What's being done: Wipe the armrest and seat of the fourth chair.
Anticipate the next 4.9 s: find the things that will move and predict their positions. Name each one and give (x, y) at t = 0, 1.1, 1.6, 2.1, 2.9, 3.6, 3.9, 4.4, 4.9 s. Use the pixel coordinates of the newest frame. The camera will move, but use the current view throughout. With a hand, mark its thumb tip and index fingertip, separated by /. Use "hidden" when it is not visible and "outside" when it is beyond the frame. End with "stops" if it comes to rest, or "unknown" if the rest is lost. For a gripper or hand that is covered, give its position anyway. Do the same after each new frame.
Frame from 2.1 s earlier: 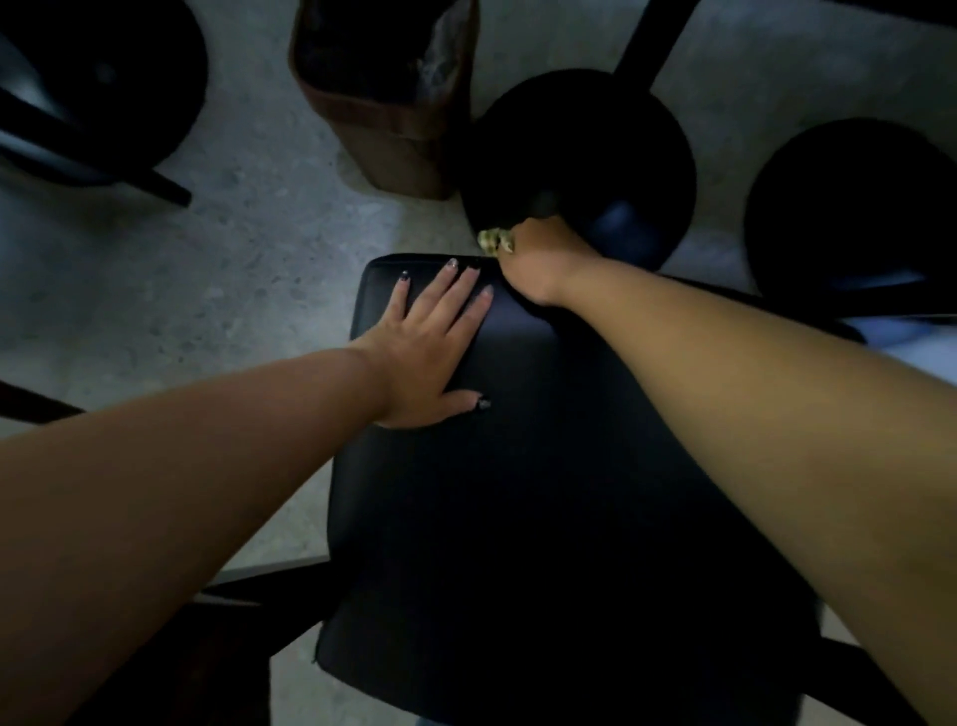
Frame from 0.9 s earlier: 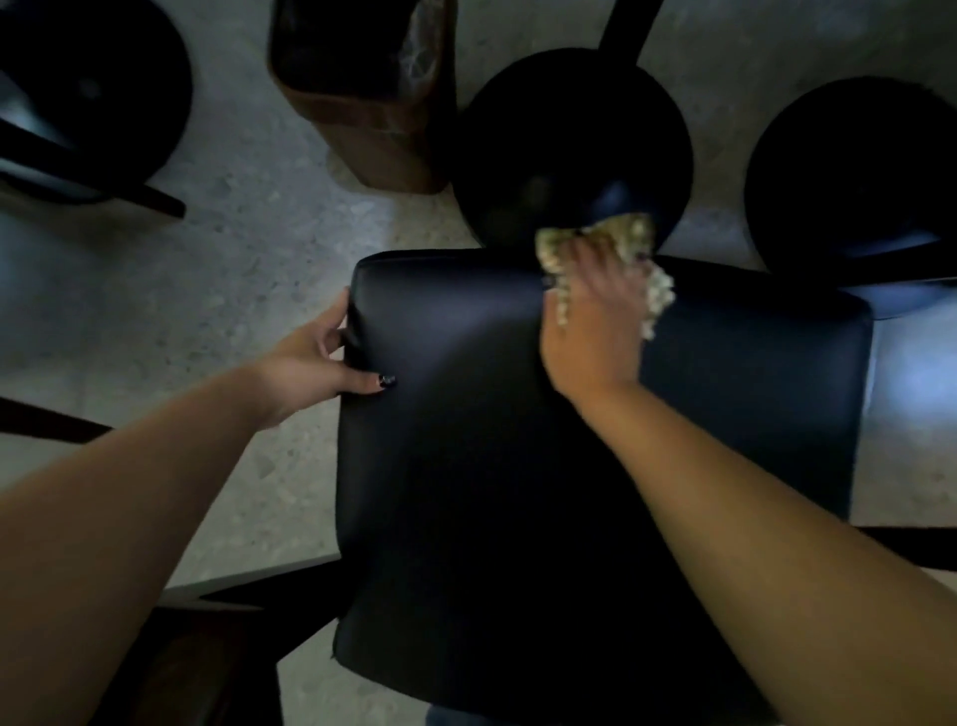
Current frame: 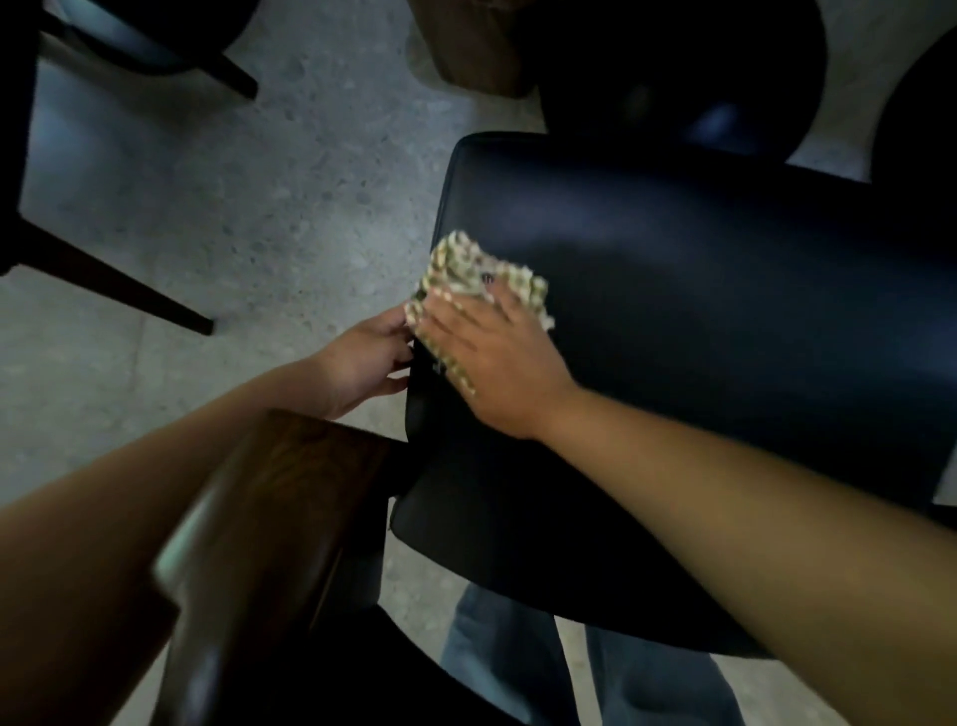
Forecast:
yellow-green checkered cloth: (476, 287) (589, 250) (557, 223) (500, 523) (617, 214) (651, 202) (742, 204) outside (662, 216)
left hand: (408, 363)/(444, 305) (429, 384)/(457, 246) (427, 384)/(456, 248) (427, 387)/(455, 252) (531, 217)/(508, 142) (549, 213)/(568, 145) (589, 281)/(631, 152) (542, 284)/(603, 141) (497, 274)/(562, 139)
right hand: (455, 367)/(428, 314) (625, 243)/(630, 184) (526, 306)/(507, 246) (509, 594)/(466, 556) (603, 245)/(615, 193) (590, 242)/(604, 170) (714, 228)/(710, 162) outside (621, 255)/(634, 195)

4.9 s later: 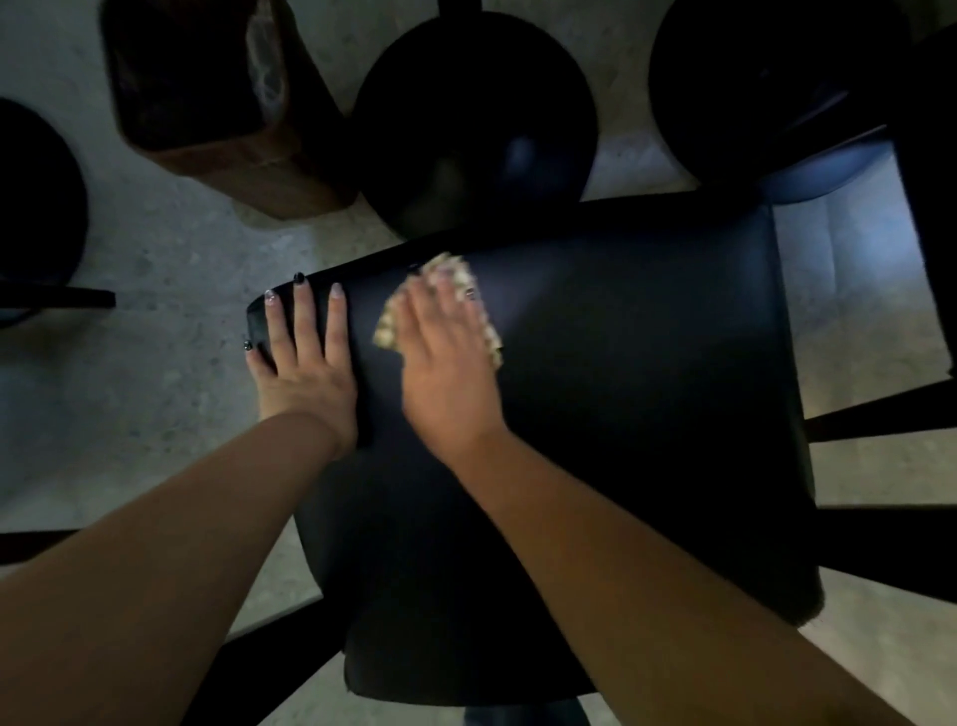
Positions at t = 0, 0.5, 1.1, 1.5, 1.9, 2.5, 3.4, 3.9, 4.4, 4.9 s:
yellow-green checkered cloth: (440, 302) (730, 297) (448, 360) (698, 300) (678, 286) (543, 385) (733, 347) (751, 504) (741, 585) (755, 581)
left hand: (338, 403)/(315, 283) (334, 404)/(318, 282) (335, 391)/(323, 283) (418, 441)/(378, 317) (401, 430)/(382, 312) (386, 416)/(378, 303) (548, 376)/(638, 248) (547, 362)/(677, 241) stops
right hand: (418, 353)/(410, 294) (727, 330)/(749, 269) (443, 409)/(417, 359) (673, 342)/(707, 273) (636, 312)/(688, 247) (495, 414)/(528, 352) (679, 338)/(747, 314) (708, 505)/(782, 494) (758, 524)/(821, 576) (750, 559)/(804, 567)

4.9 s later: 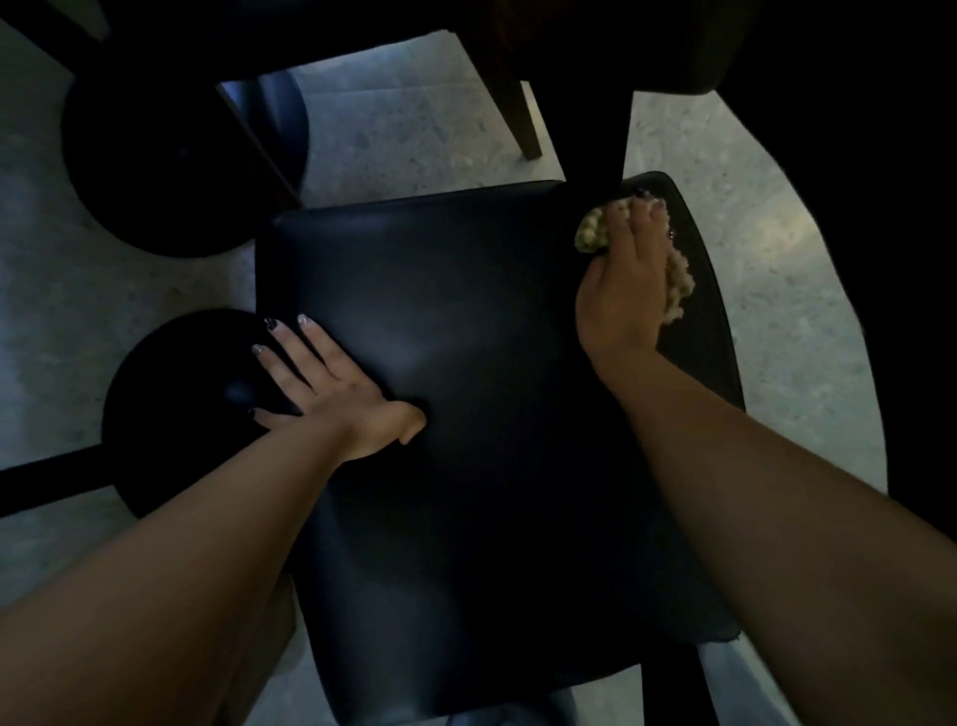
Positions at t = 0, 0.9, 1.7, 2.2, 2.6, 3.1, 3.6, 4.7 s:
yellow-green checkered cloth: (631, 247) (512, 222) (474, 283) (662, 278) (363, 382) (709, 328) (418, 403) (778, 442)
left hand: (409, 437)/(289, 315) (412, 437)/(296, 315) (408, 439)/(292, 313) (399, 445)/(310, 318) (335, 472)/(295, 355) (349, 465)/(290, 359) (352, 466)/(291, 358) (403, 511)/(378, 386)
right hand: (609, 250)/(618, 200) (517, 244)/(532, 198) (494, 333)/(463, 300) (646, 301)/(681, 276) (374, 428)/(359, 402) (713, 357)/(726, 342) (408, 459)/(411, 411) (760, 468)/(783, 445)

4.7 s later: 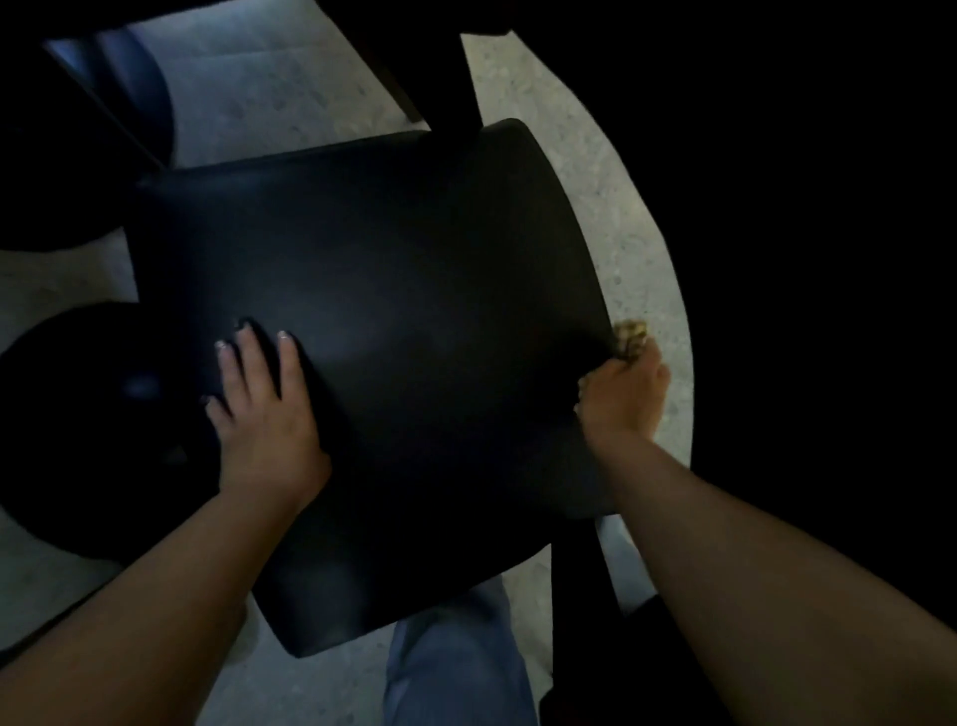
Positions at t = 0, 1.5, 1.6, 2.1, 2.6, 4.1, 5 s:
yellow-green checkered cloth: (631, 340) (408, 413) (366, 436) (591, 371) (439, 462) (251, 361) (240, 568)
left hand: (321, 451)/(277, 337) (271, 483)/(218, 377) (268, 482)/(215, 380) (296, 527)/(193, 461) (272, 539)/(177, 483) (334, 536)/(235, 511) (446, 633)/(369, 672)
right hand: (619, 363)/(637, 343) (401, 450)/(417, 394) (370, 466)/(372, 407) (579, 394)/(604, 375) (421, 492)/(435, 447) (301, 349)/(240, 348) (275, 531)/(201, 546)

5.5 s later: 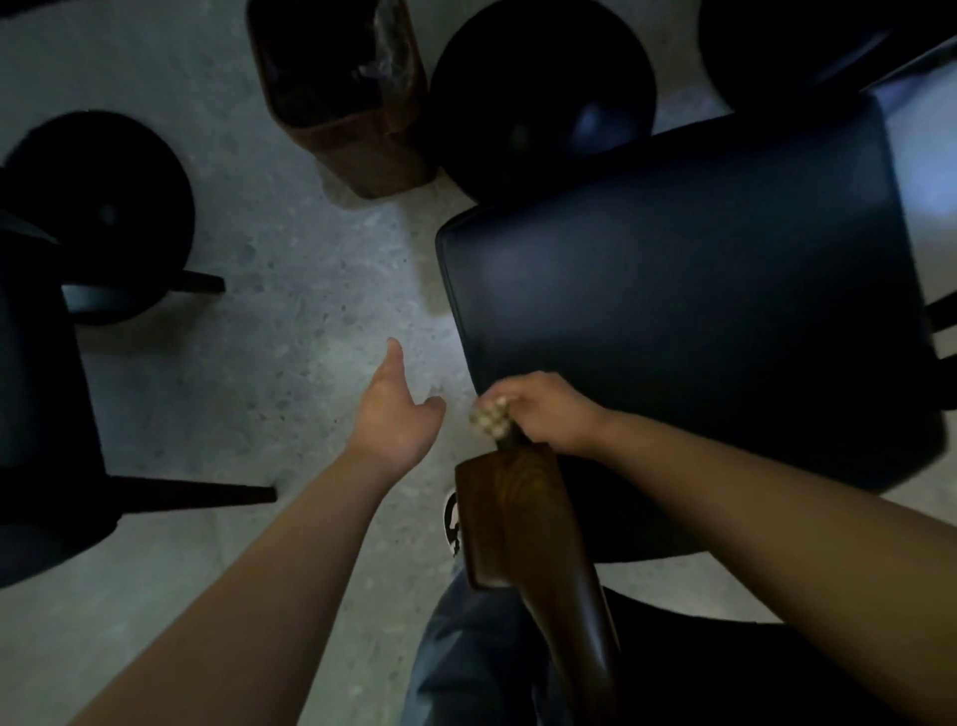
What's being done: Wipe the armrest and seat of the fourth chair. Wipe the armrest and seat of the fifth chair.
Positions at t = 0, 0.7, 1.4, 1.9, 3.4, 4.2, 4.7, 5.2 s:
yellow-green checkered cloth: (492, 418) (462, 502) outside hidden hidden hidden hidden outside
left hand: (430, 396)/(385, 336) (425, 472)/(369, 427) outside unknown
right hand: (500, 411)/(477, 410) (467, 454)/(438, 489) outside unknown

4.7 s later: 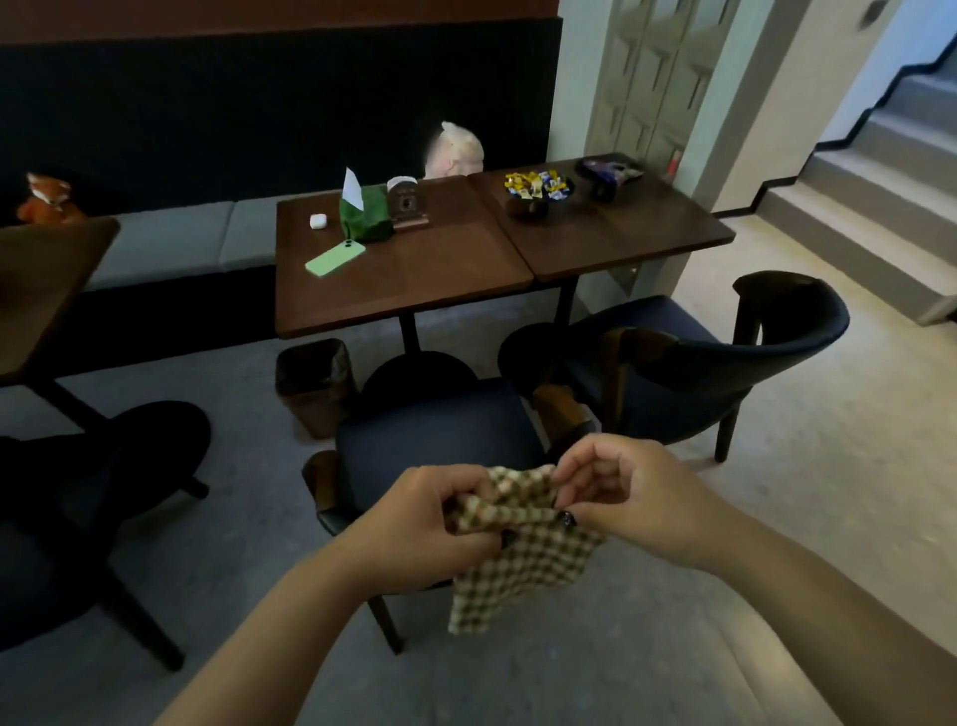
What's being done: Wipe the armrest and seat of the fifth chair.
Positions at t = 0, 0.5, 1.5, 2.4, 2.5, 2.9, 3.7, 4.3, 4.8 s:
yellow-green checkered cloth: (516, 542) (477, 445) (513, 508) (502, 436) (501, 429) (498, 416) (506, 328) (452, 275) (71, 430)
black chair with wooden armrests: (441, 452) (441, 452) (446, 497) (443, 450) (436, 452) (433, 447) (464, 444) stops
left hand: (497, 534)/(490, 535) (457, 448)/(456, 415) (512, 507)/(499, 511) unknown
right hand: (567, 515)/(553, 484) (548, 442)/(554, 419) (551, 465)/(561, 452) (536, 403)/(539, 402) (535, 392)/(537, 397) (531, 388)/(538, 387) (538, 308)/(534, 310) (471, 249)/(457, 241) (46, 379)/(97, 369)

